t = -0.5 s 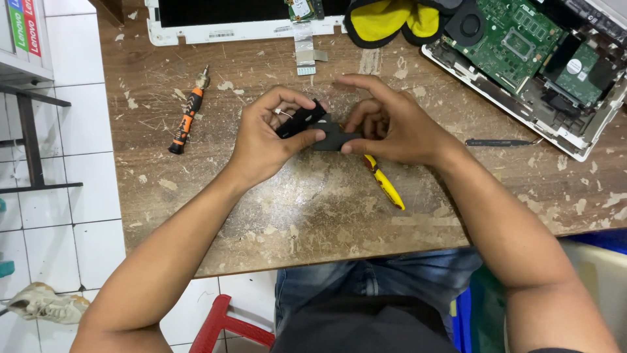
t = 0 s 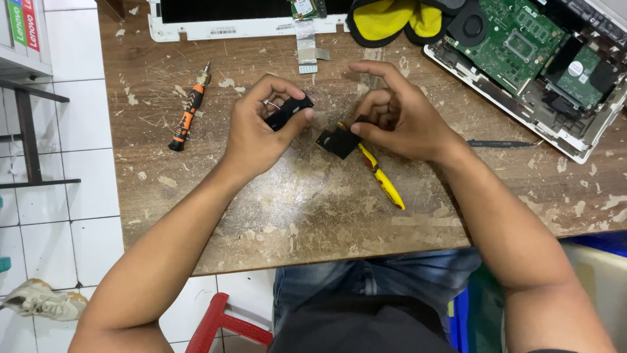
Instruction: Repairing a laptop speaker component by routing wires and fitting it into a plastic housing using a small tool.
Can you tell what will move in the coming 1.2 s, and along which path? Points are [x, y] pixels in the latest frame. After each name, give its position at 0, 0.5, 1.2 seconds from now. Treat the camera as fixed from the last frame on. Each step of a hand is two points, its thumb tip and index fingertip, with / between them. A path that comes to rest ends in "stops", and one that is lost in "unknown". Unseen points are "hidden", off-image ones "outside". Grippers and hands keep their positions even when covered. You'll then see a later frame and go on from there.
black rectangular speaker module: [288, 113] [282, 112] [270, 113]
black L-shaped plastic speaker housing: [342, 139] [356, 137] [349, 135]
left hand: [311, 112]/[300, 99] [298, 116]/[293, 94] [340, 155]/[333, 125]
right hand: [357, 132]/[350, 70] [361, 109]/[361, 78] [356, 109]/[350, 91]

